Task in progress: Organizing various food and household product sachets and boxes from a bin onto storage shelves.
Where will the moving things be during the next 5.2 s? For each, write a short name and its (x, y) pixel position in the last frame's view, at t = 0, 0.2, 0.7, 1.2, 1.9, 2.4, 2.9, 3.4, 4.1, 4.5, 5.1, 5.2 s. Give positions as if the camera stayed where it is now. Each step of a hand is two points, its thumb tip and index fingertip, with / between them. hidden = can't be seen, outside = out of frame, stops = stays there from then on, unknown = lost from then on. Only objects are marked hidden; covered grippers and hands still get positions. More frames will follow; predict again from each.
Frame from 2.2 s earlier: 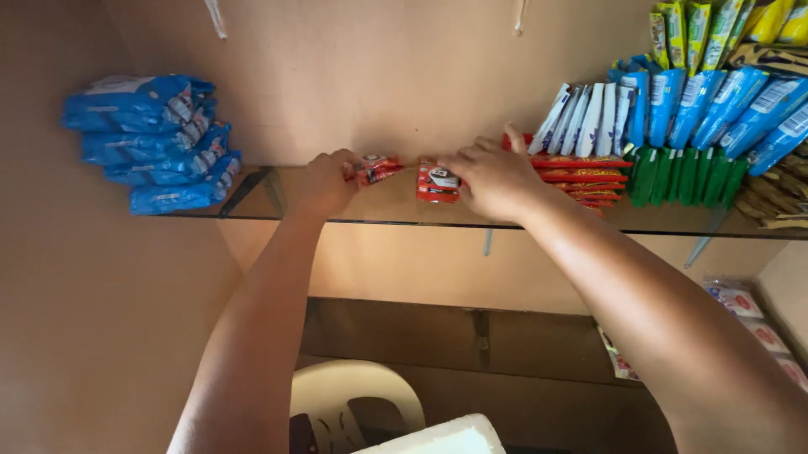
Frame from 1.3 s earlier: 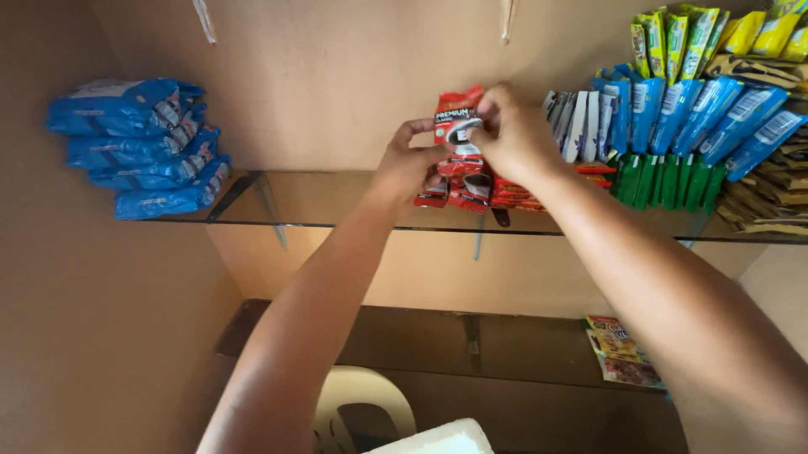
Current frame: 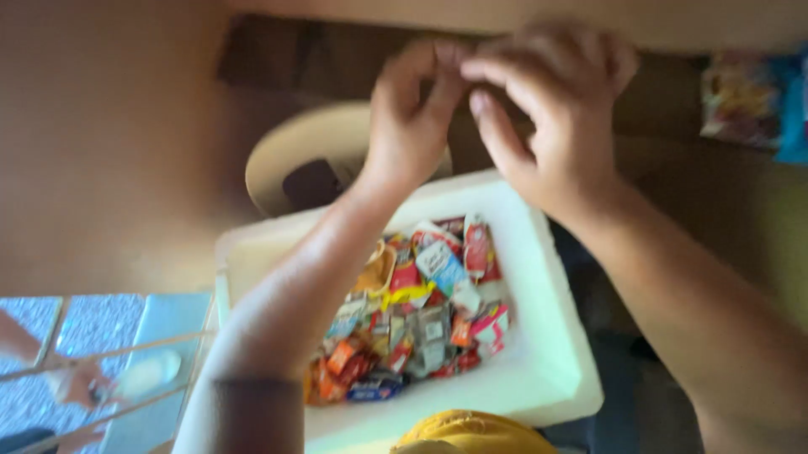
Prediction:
red coffee sachet: (457, 364) (457, 364) (457, 364) (476, 339) (451, 311) (490, 280) (482, 276) (444, 240) (446, 211) (527, 166) (488, 146) (502, 128)
red coffee sachet: hidden hidden hidden hidden hidden hidden (422, 276) (421, 267) (388, 242) (397, 212) (430, 122) (443, 104)
blue and white Coco Mama pouch: (443, 267) (443, 267) (443, 267) (462, 243) (452, 239) stops
left hand: (458, 63)/(467, 65) (442, 196)/(448, 190) (413, 344)/(406, 311) (464, 365)/(469, 360) (446, 325)/(450, 309) (448, 289)/(441, 274) (424, 279)/(427, 264) (421, 236)/(414, 246) (387, 216)/(381, 227) (379, 200)/(384, 201) (437, 149)/(432, 88) (449, 139)/(426, 68)
right hand: (489, 98)/(475, 73) (450, 202)/(446, 187) (464, 350)/(461, 344) (521, 279)/(511, 273) (481, 293)/(480, 283) (483, 283)/(494, 274) (474, 287)/(485, 267) (442, 272)/(439, 263) (459, 255)/(536, 151) (553, 179)/(536, 161) (532, 123)/(502, 99) (543, 103)/(511, 93)

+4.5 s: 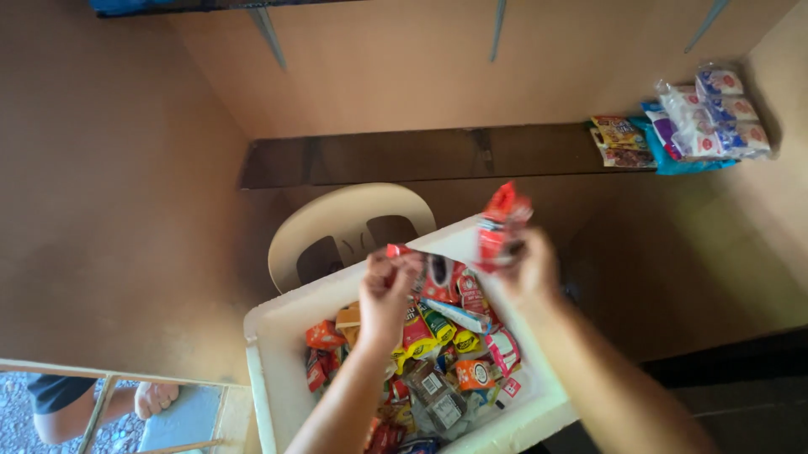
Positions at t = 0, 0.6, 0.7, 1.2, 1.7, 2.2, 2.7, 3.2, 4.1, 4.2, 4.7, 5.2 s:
red coffee sachet: (501, 228) (475, 217) (481, 205) outside outside outside outside hidden hidden hidden hidden hidden
red coffee sachet: (429, 271) (443, 206) (447, 196) outside outside outside outside hidden hidden hidden hidden hidden
red coffee sachet: hidden hidden hidden hidden hidden hidden hidden hidden hidden hidden (473, 386) (496, 349)
orange cloth: (350, 322) (350, 322) (350, 322) (350, 322) (350, 322) (350, 322) (350, 322) (350, 322) (350, 322) (350, 322) (350, 322) (411, 294)
left hand: (415, 265)/(418, 266) (451, 219)/(438, 189) (455, 214)/(431, 181) outside outside outside outside outside (426, 432)/(419, 410) (424, 433)/(421, 406) (473, 401)/(471, 381) (437, 345)/(424, 327)
right hand: (520, 229)/(506, 222) (498, 196)/(476, 189) (500, 185)/(480, 185) outside outside outside outside outside (475, 402)/(471, 393) (476, 408)/(472, 398) (469, 401)/(457, 360) (492, 356)/(499, 340)

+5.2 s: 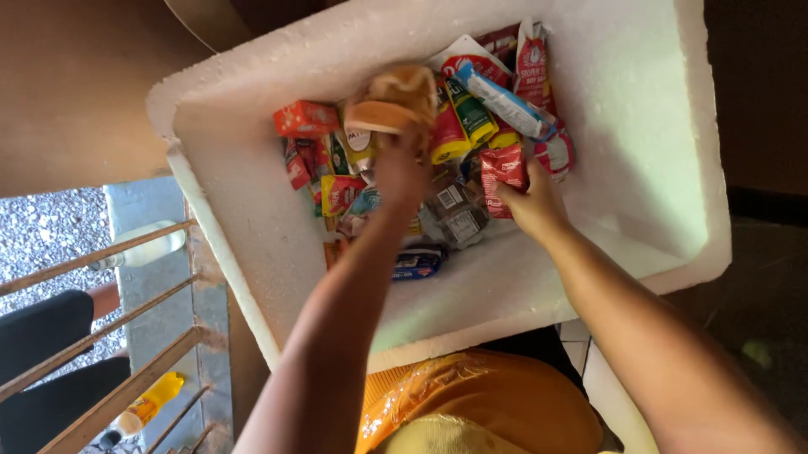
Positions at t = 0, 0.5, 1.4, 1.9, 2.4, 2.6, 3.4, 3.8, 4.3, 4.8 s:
red coffee sachet: (504, 178) (450, 192) (464, 188) (571, 162) (619, 138) (621, 91) hidden hidden hidden hidden
red coffee sachet: (298, 164) (322, 149) (423, 221) (619, 294) (497, 207) (596, 162) hidden hidden hidden hidden
orange cloth: (394, 103) (365, 153) (365, 153) (365, 153) (365, 153) (365, 153) hidden hidden hidden hidden
left hand: (423, 155)/(410, 125) (338, 157)/(328, 147) (400, 131)/(425, 142) (524, 171)/(516, 92) (480, 122)/(443, 60) (504, 89)/(454, 2) unknown
right hand: (495, 187)/(511, 166) (446, 196)/(453, 170) (450, 223)/(478, 125) (651, 145)/(585, 84) (592, 180)/(604, 79) (727, 34)/(633, 36) unknown

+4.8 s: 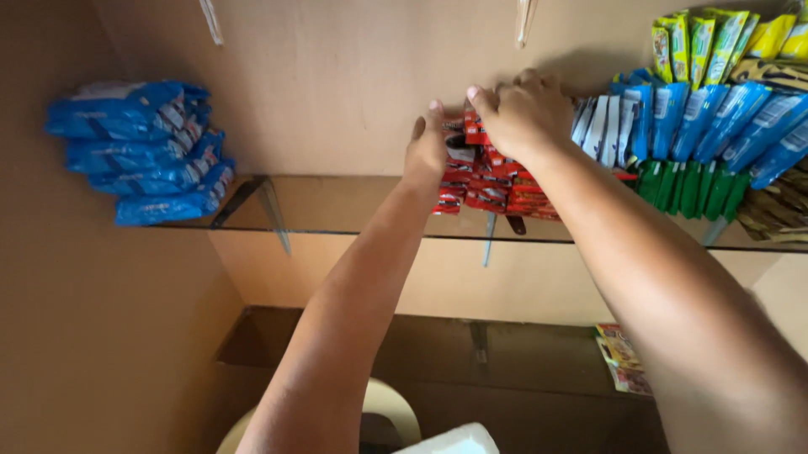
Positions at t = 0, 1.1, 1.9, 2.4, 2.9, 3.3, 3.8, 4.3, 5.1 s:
red coffee sachet: (476, 125) (477, 133) (496, 139) (501, 125) (500, 127) (499, 129) (498, 132) (499, 125) (499, 125)
red coffee sachet: (456, 145) (459, 149) (463, 141) (463, 137) (469, 134) (465, 141) (455, 155) (447, 120) (526, 113)
left hand: (435, 106)/(439, 116) (437, 142)/(435, 138) (465, 150)/(448, 132) (460, 152)/(435, 137) (452, 137)/(445, 129) (439, 138)/(441, 136) (453, 148)/(431, 138) (444, 115)/(427, 115) (512, 130)/(519, 97)
right hand: (474, 93)/(498, 104) (485, 159)/(479, 113) (494, 156)/(502, 132) (492, 162)/(500, 116) (471, 175)/(470, 114) (474, 184)/(465, 135) (475, 140)/(481, 103) (511, 109)/(515, 71) (519, 123)/(529, 89)

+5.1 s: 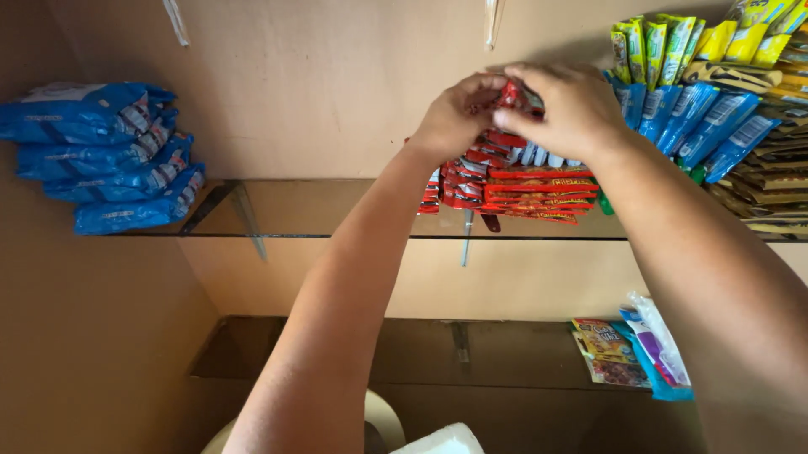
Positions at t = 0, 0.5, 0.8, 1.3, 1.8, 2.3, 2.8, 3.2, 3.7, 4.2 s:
red coffee sachet: (510, 98) (504, 76) (496, 79) (513, 92) hidden hidden hidden hidden hidden hidden
left hand: (494, 116)/(502, 81) (442, 127)/(425, 109) (442, 135)/(424, 114) (417, 151)/(401, 131) (370, 321)/(374, 297) outside outside outside outside outside
right hand: (503, 109)/(514, 73) (498, 109)/(497, 51) (491, 127)/(505, 48) (427, 186)/(412, 158) (390, 349)/(377, 316) outside outside outside outside outside

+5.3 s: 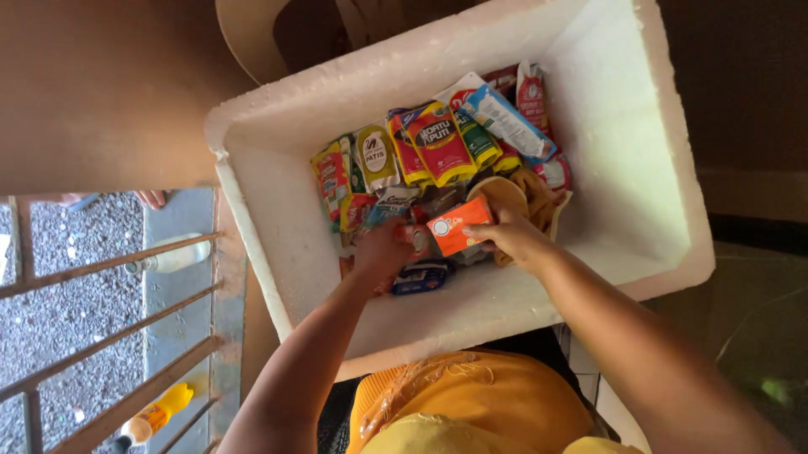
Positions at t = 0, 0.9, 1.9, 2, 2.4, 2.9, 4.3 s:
orange soap box: (461, 226) (602, 47) outside outside outside outside outside
orange soap box: (414, 240) (519, 109) outside outside outside outside outside
left hand: (405, 247)/(400, 222) (493, 68)/(502, 48) outside outside outside outside outside
right hand: (466, 230)/(467, 211) (590, 60)/outside outside outside outside outside outside

